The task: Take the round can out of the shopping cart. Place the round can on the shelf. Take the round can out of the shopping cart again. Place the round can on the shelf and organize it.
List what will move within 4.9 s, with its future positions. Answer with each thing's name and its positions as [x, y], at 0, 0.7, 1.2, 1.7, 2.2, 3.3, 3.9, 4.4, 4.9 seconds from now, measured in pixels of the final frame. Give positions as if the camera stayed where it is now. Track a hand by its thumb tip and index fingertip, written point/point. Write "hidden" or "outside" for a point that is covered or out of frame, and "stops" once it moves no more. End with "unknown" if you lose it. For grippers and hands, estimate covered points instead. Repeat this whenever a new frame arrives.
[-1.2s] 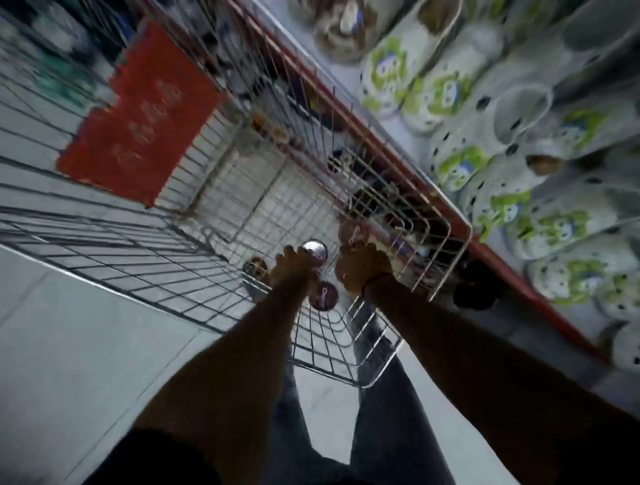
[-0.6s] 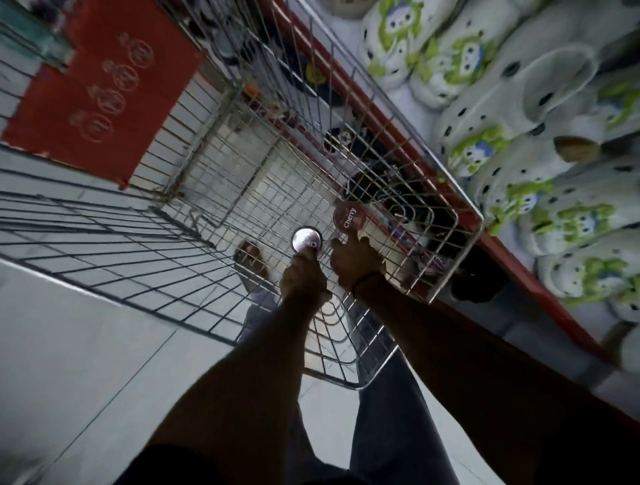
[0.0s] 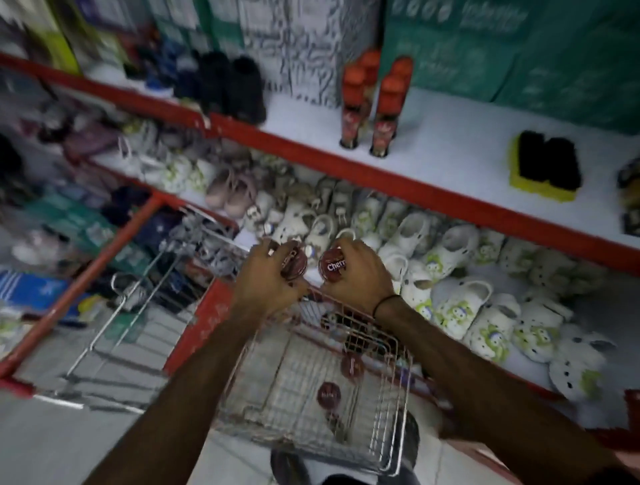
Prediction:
round maroon shoe polish tin: [293, 264] [449, 166] [458, 129] stops
round maroon shoe polish tin: [333, 264] [478, 171] [485, 138] stops
round maroon shoe polish tin: [329, 395] [329, 395] [329, 395] [329, 395] [329, 395] [277, 254] [453, 161] [461, 147] [451, 152]
round maroon shoe polish tin: [352, 366] [352, 366] [352, 366] [352, 366] hidden [322, 258] [479, 174] [480, 161] [475, 167]
left hand: [304, 279]/[292, 246] [454, 178]/[440, 162] [450, 134]/[466, 123] [399, 153]/[400, 146] [329, 383]/[316, 364] [294, 271]/[273, 242] [450, 178]/[434, 167] [446, 141]/[460, 119] [438, 144]/[455, 129]
right hand: [320, 288]/[334, 253] [467, 178]/[492, 157] [479, 143]/[493, 134] [427, 160]/[432, 162] [345, 362]/[335, 343] [314, 277]/[325, 237] [475, 182]/[489, 171] [499, 148]/[492, 132] [486, 156]/[480, 139]

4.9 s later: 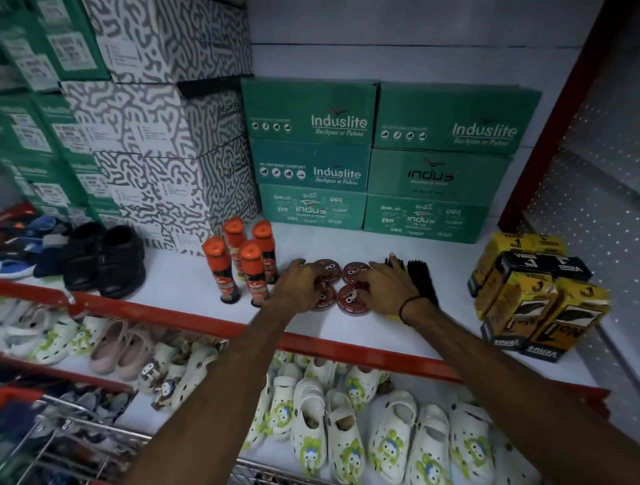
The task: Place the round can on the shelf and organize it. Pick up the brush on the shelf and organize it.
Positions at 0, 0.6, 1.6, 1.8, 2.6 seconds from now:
left hand: [314, 285]/[327, 267] [313, 287]/[326, 270] [313, 288]/[323, 271] [313, 288]/[324, 272] [396, 317]/[401, 283]
right hand: [356, 292]/[349, 275] [355, 295]/[348, 280] [354, 295]/[346, 279] [353, 295]/[347, 276] [421, 304]/[411, 292]

